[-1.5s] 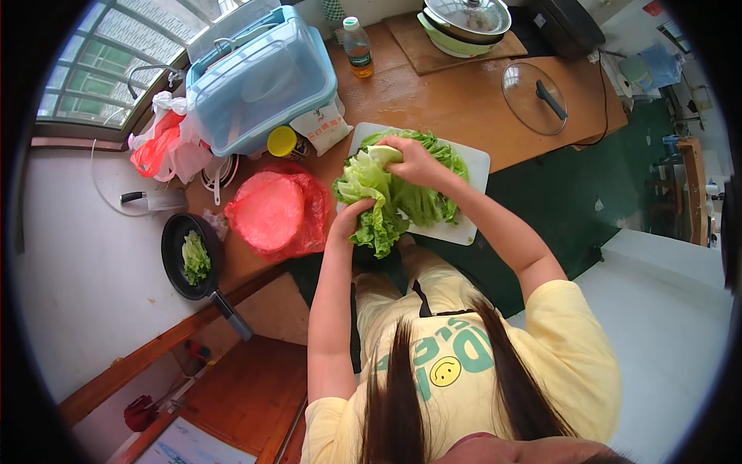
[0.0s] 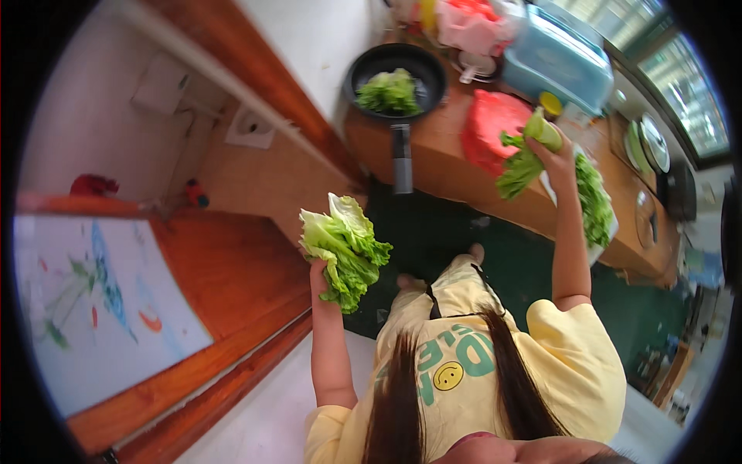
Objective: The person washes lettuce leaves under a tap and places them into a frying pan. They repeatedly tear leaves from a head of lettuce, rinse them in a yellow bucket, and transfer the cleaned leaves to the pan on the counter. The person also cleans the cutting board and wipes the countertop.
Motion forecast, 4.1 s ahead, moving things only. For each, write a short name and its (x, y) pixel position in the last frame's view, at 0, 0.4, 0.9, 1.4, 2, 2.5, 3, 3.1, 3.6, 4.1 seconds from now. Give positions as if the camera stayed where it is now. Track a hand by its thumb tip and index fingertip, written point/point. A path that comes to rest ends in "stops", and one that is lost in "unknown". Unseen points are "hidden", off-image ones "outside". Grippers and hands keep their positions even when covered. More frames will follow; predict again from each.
bunch of green lettuce leaves: (344, 249) (222, 223) (206, 229) (182, 197) (166, 215) (175, 230) (175, 227) (174, 227) (175, 237) (172, 231)
small handful of lettuce leaves: (526, 154) (247, 176) (203, 162) (172, 179) hidden hidden hidden hidden hidden hidden
left hand: (326, 254)/(337, 233) (208, 225)/(213, 214) (194, 231)/(199, 225) (177, 201)/(183, 197) (158, 216)/(163, 219) (171, 237)/(174, 238) (166, 230)/(171, 232) (162, 233)/(168, 234) (167, 235)/(166, 247) (164, 232)/(169, 238)
right hand: (529, 139)/(528, 127) (235, 166)/(239, 159) (193, 158)/(195, 151) (164, 182)/(165, 187) (154, 214)/(154, 216) (162, 231)/(163, 232) (164, 227)/(169, 230) (164, 227)/(168, 230) (166, 240)/(168, 239) (165, 236)/(159, 233)

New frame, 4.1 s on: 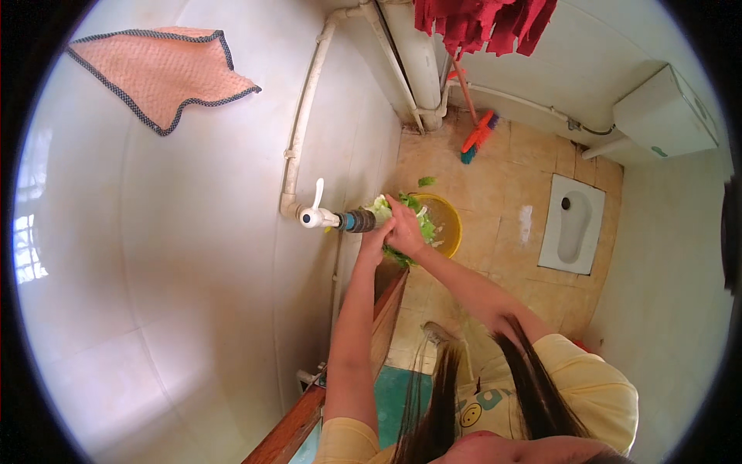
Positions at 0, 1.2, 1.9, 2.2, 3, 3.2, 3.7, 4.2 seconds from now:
bunch of green lettuce leaves: (400, 226) (493, 234) outside outside outside outside outside outside
left hand: (393, 220)/(385, 209) (509, 254)/(495, 175) outside outside outside outside outside outside
right hand: (386, 225)/(389, 198) (475, 234)/(513, 183) outside outside outside outside outside outside

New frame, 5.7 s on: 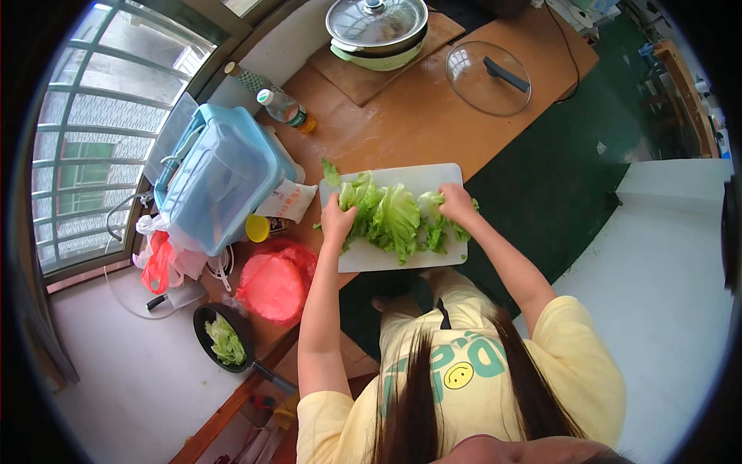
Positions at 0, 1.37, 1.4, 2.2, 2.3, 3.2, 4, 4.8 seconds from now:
bunch of green lettuce leaves: (392, 216) (397, 239) (396, 240) (395, 256) (389, 262) (331, 284) (306, 425) (275, 460)
small handful of lettuce leaves: (438, 220) (426, 197) (420, 191) (360, 228) (364, 227) (440, 220) (323, 305) (252, 437)
left hand: (356, 209)/(344, 198) (412, 244)/(406, 221) (412, 245)/(406, 221) (416, 244)/(414, 229) (414, 246)/(409, 232) (311, 284)/(308, 268) (290, 429)/(284, 417) outside/(263, 461)
right hand: (435, 205)/(443, 193) (415, 188)/(409, 177) (411, 181)/(402, 170) (360, 241)/(351, 240) (357, 244)/(349, 243) (428, 222)/(425, 215) (308, 301)/(308, 297) (247, 438)/(244, 436)

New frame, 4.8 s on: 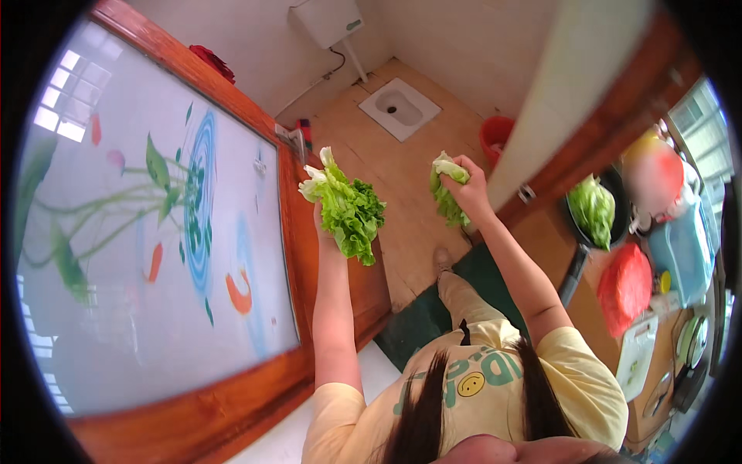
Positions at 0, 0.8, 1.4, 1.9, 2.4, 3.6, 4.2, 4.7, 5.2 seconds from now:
bunch of green lettuce leaves: (344, 209) (330, 174) (293, 168) (270, 172) (265, 158) stops
small handful of lettuce leaves: (449, 189) (342, 122) (269, 146) (259, 170) (261, 148) hidden hidden hidden hidden
left hand: (322, 193)/(340, 181) (313, 168)/(328, 163) (280, 167)/(285, 167) (260, 172)/(267, 172) (253, 159)/(253, 168) (259, 162)/(260, 163) (256, 159)/(257, 163) (250, 167)/(254, 164) (246, 155)/(253, 164)
right hand: (443, 175)/(448, 170) (334, 115)/(335, 111) (260, 143)/(259, 141) (251, 167)/(252, 172) (255, 151)/(258, 153) (252, 155)/(253, 154) (257, 158)/(255, 156) (262, 162)/(251, 156) (254, 156)/(255, 156)

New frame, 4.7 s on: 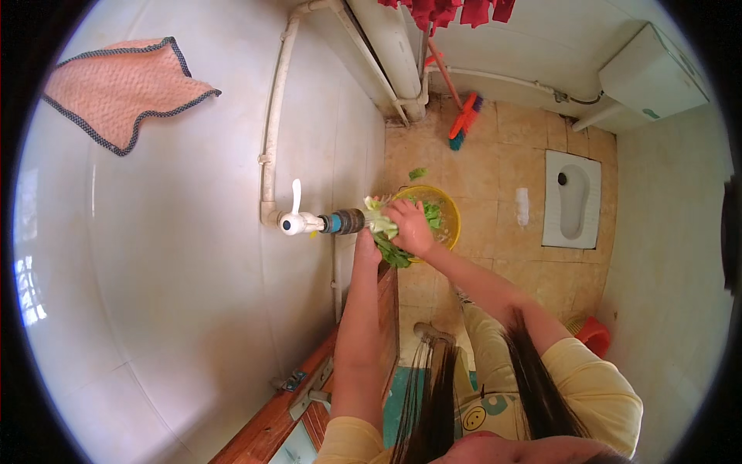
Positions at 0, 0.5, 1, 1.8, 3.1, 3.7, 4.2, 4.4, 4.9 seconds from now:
bunch of green lettuce leaves: (397, 230) (392, 227) (375, 199) (497, 227) outside outside outside outside outside
left hand: (367, 210)/(377, 202) (376, 190)/(374, 196) (361, 187)/(358, 182) (517, 231)/(502, 198) outside outside outside outside outside
right hand: (393, 232)/(384, 208) (388, 210)/(388, 199) (366, 189)/(371, 177) (510, 230)/(516, 199) outside outside outside outside outside

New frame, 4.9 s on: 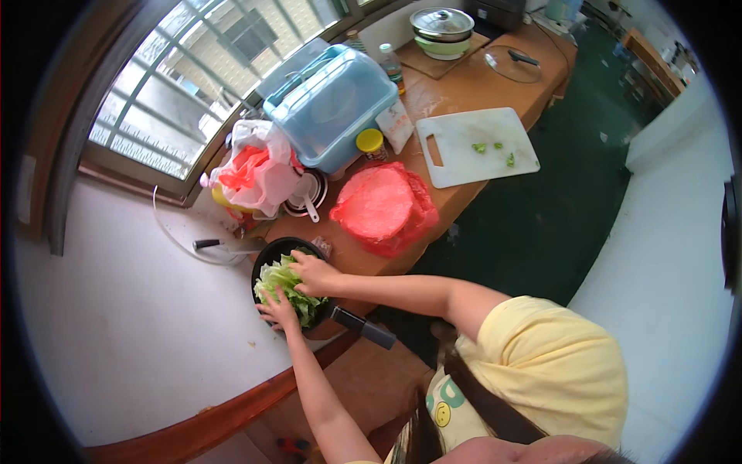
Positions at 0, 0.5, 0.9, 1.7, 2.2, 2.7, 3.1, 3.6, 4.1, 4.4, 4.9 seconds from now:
white plastic cutting board: (478, 147) (478, 147) (478, 145) (515, 163) (505, 277) (482, 333) (505, 333) (516, 336) (520, 314) (524, 323) (516, 322)
left hand: (278, 286)/(261, 291) (397, 236)/(370, 228) (439, 168)/(427, 165) (490, 204)/(476, 195) (505, 343)/(484, 336) (512, 364)/(493, 366) (529, 351)/(512, 356) (539, 358)/(523, 362) (553, 338)/(539, 344) (557, 343)/(542, 349) (541, 342)/(528, 357)
right hand: (300, 287)/(294, 263) (527, 178)/(532, 178) (515, 150)/(511, 158) (550, 152)/(544, 155) (515, 218)/(519, 225) (515, 105)/(513, 98) (478, 142)/(469, 132) (474, 92)/(467, 84) (435, 97)/(427, 91) (454, 172)/(443, 173) (430, 132)/(421, 128)

